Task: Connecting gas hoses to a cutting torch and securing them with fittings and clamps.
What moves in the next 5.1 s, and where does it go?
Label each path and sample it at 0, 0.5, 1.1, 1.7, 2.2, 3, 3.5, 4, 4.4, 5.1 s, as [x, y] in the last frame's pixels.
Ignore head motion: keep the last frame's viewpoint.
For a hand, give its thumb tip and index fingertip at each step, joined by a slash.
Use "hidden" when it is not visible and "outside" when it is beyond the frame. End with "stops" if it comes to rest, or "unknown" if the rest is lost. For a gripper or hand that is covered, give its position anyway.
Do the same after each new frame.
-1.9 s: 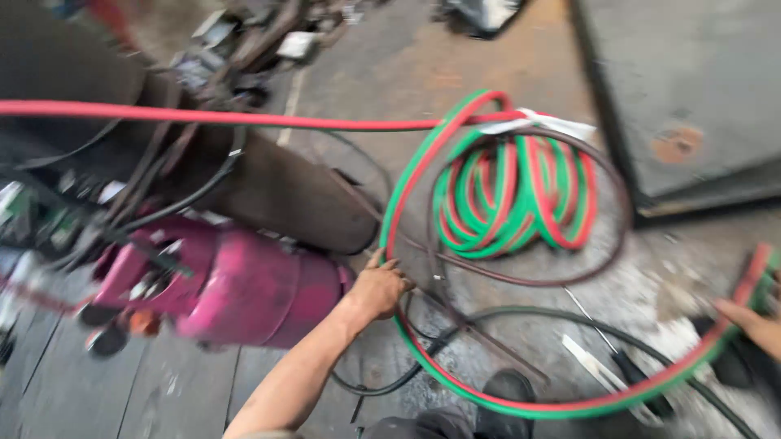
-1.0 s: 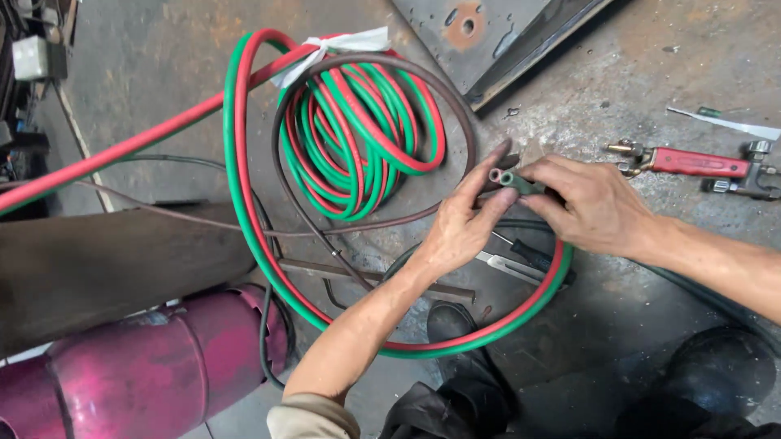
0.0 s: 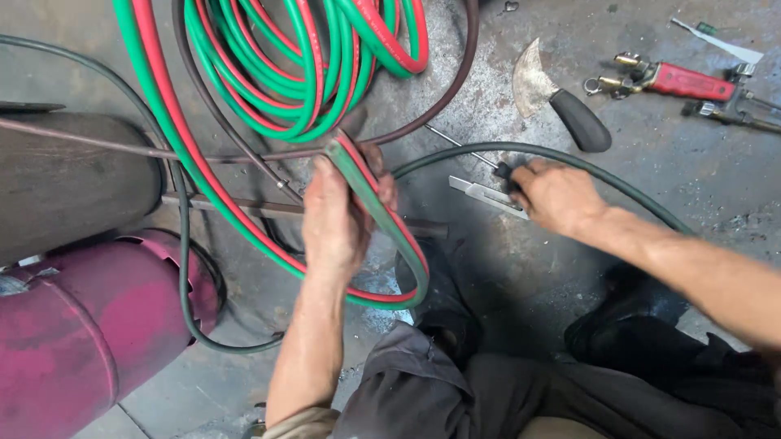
red and green twin gas hose: [278, 256] [298, 275] [285, 281] [279, 283] [264, 288] [259, 286] [266, 282] [273, 273] [281, 269] [282, 268]
flat silver utility knife: [494, 199] [501, 192] [478, 201] [427, 275] [420, 295] [419, 300] [421, 305] [430, 306] [438, 304] [417, 278]
left hand: [315, 161]/[369, 158] [401, 219]/[389, 211] [382, 232]/[372, 220] [387, 252]/[371, 228] [382, 280]/[370, 266] [378, 294]/[350, 299] [376, 297]/[353, 295] [379, 294]/[360, 289] [385, 289]/[366, 291] [398, 279]/[378, 275]
right hand: [515, 204]/[525, 192] [515, 200]/[512, 187] [472, 209]/[475, 178] [428, 245]/[395, 220] [412, 267]/[379, 251] [406, 275]/[374, 261] [399, 279]/[376, 263] [398, 277]/[383, 270] [404, 279]/[387, 265] [405, 258]/[391, 245]

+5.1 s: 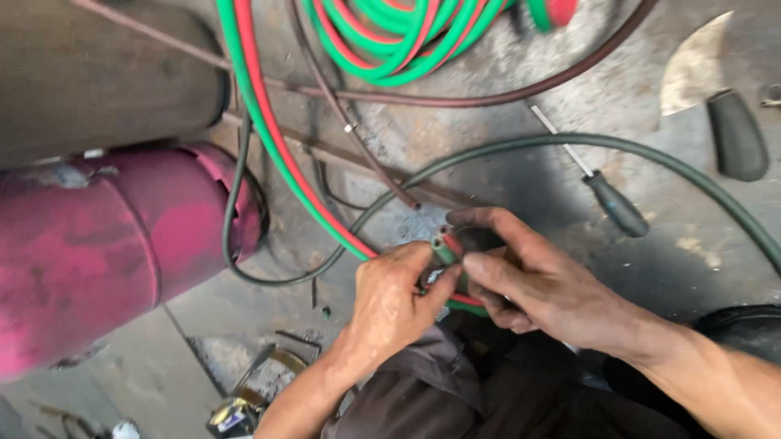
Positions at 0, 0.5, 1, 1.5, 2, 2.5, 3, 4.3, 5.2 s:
red and green twin gas hose: [336, 229] [320, 222] [332, 243] [340, 255] [344, 260] [345, 262] [334, 256] [332, 233] [343, 258]
flat silver utility knife: [488, 278] [663, 69] [631, 26] [678, 43] stops
left hand: [457, 269]/[436, 260] [455, 217]/[440, 214] [509, 224]/[541, 205] [541, 214]/[551, 200] [557, 191]/[551, 203] [571, 173]/[565, 197] [424, 110]/[445, 134] [327, 117]/[352, 132] [165, 164]/[202, 161]
right hand: [481, 253]/[460, 233] [648, 87]/[683, 50] [634, 46]/[653, 7] [535, 243]/[577, 214] [545, 227]/[588, 215] [539, 235]/[565, 235] [543, 314]/[556, 309] [566, 331]/[560, 303] [751, 357]/[742, 328]

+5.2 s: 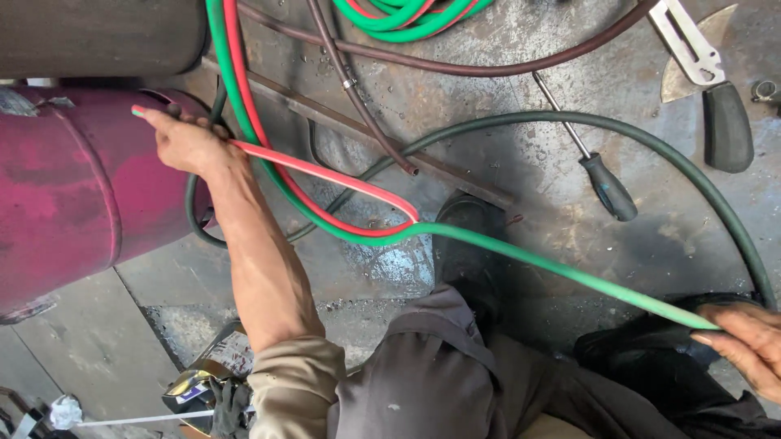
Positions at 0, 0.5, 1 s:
red and green twin gas hose: [330, 226] [360, 201] [332, 188]
left hand: [136, 109]/[179, 112] [196, 40]/[226, 60] [537, 136]/[535, 112]
right hand: [705, 339]/[699, 313] [705, 314]/[699, 284] [743, 276]/[743, 250]

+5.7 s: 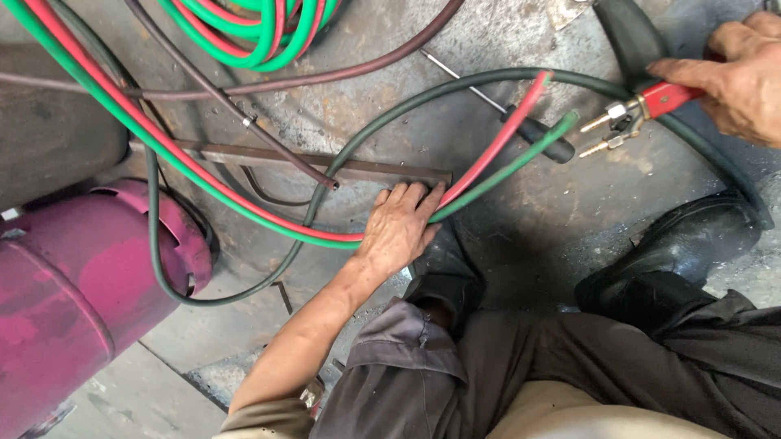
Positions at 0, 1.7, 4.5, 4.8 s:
red and green twin gas hose: [311, 235] [258, 217] [267, 217] [272, 232]
red-handled cutting torch: [677, 95] [676, 69] [746, 24] [746, 24]
left hand: [432, 229]/[443, 183] [539, 135]/[556, 31] [326, 223]/[327, 217] [330, 246]/[331, 233]
right hand: [715, 91]/[661, 61] [710, 79]/[675, 54] [592, 189]/[585, 154] [490, 198]/[442, 160]

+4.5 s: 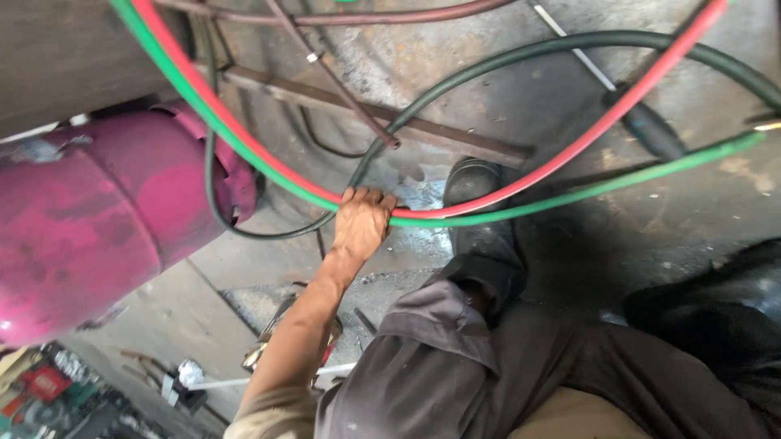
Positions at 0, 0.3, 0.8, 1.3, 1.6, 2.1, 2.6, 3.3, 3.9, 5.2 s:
red and green twin gas hose: [330, 201] [340, 225] [379, 203] [403, 208] [394, 182] [390, 171] [384, 198] [434, 199] [389, 202] [384, 203]
left hand: [387, 213]/[389, 208] [391, 240]/[394, 228] [359, 211]/[356, 200] [402, 222]/[375, 208] [377, 194]/[352, 195] [375, 181]/[357, 182] [487, 222]/[468, 180] [624, 157]/[616, 144] [619, 137]/[614, 119] [631, 118]/[623, 123]
right hand: [698, 211]/[697, 169] [583, 218]/[536, 171] [578, 186]/[582, 159] [583, 182]/[600, 164] [594, 171]/[596, 153] [638, 159]/[637, 151] [657, 190]/[657, 176] [778, 128]/outside [760, 96]/[764, 59] outside

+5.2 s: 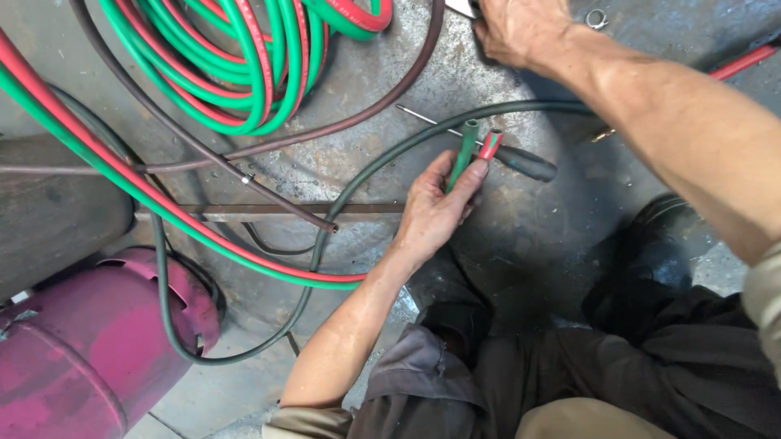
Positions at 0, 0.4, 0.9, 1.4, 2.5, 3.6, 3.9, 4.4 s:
red and green twin gas hose: [305, 278] [303, 282] [270, 283] [268, 272] [334, 262] [360, 254] [359, 249] [368, 245]
flat silver utility knife: [464, 7] [524, 13] [624, 197] [753, 153] stops
red-handled cutting torch: [744, 62] [744, 62] [744, 62] [774, 87] outside outside outside outside
left hand: [481, 167]/[480, 170] [495, 177]/[492, 167] [497, 190]/[492, 163] [530, 190]/[530, 163] [561, 226]/[559, 206] [545, 278]/[546, 244] [544, 290]/[544, 256] [541, 293]/[541, 264]
right hand: [477, 29]/[491, 11] [555, 57]/[568, 27] [601, 206]/[574, 182] [630, 151]/[628, 115] [648, 218]/[645, 183] [616, 263]/[632, 230] [621, 272]/[628, 241] [629, 294]/[629, 257]

